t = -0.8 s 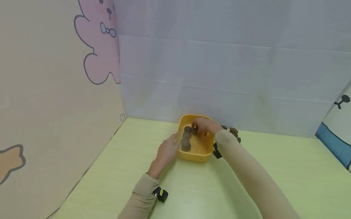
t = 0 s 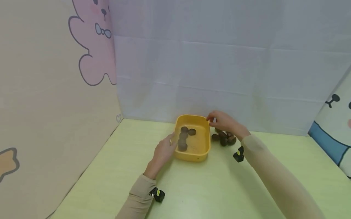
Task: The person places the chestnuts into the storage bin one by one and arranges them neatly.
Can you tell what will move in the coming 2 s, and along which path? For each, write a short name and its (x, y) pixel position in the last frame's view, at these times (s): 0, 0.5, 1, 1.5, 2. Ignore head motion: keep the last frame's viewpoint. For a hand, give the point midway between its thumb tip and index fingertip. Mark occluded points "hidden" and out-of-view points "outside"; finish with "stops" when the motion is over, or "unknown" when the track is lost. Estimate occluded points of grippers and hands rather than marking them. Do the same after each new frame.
right hand: (207, 122) (214, 133) (218, 137) (222, 142) (223, 144)

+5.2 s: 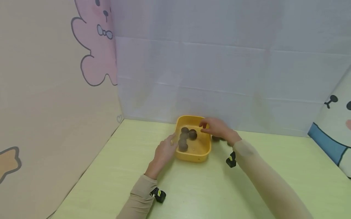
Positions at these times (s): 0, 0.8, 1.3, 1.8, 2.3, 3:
brown chestnut: (216, 139) (216, 139) (216, 139) (217, 137) (219, 132) (210, 129)
right hand: (200, 129) (211, 131) (215, 136) (214, 139) (215, 133) (209, 131)

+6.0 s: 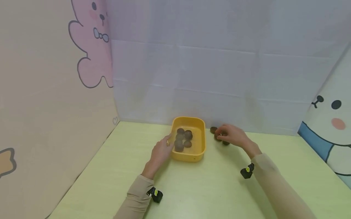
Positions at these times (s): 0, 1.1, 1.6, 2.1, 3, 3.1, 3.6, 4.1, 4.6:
brown chestnut: (225, 142) (227, 142) (225, 137) (219, 134) (201, 135) (199, 136) (193, 139) (190, 143) (187, 147)
right hand: (216, 136) (225, 142) (223, 139) (217, 135) (200, 137) (198, 137) (192, 140) (188, 144) (186, 147)

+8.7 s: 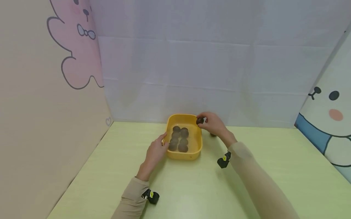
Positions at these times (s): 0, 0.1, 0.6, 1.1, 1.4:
brown chestnut: (200, 120) (198, 122) (193, 125) (192, 129) (195, 131)
right hand: (197, 122) (195, 122) (190, 127) (190, 130) (191, 126)

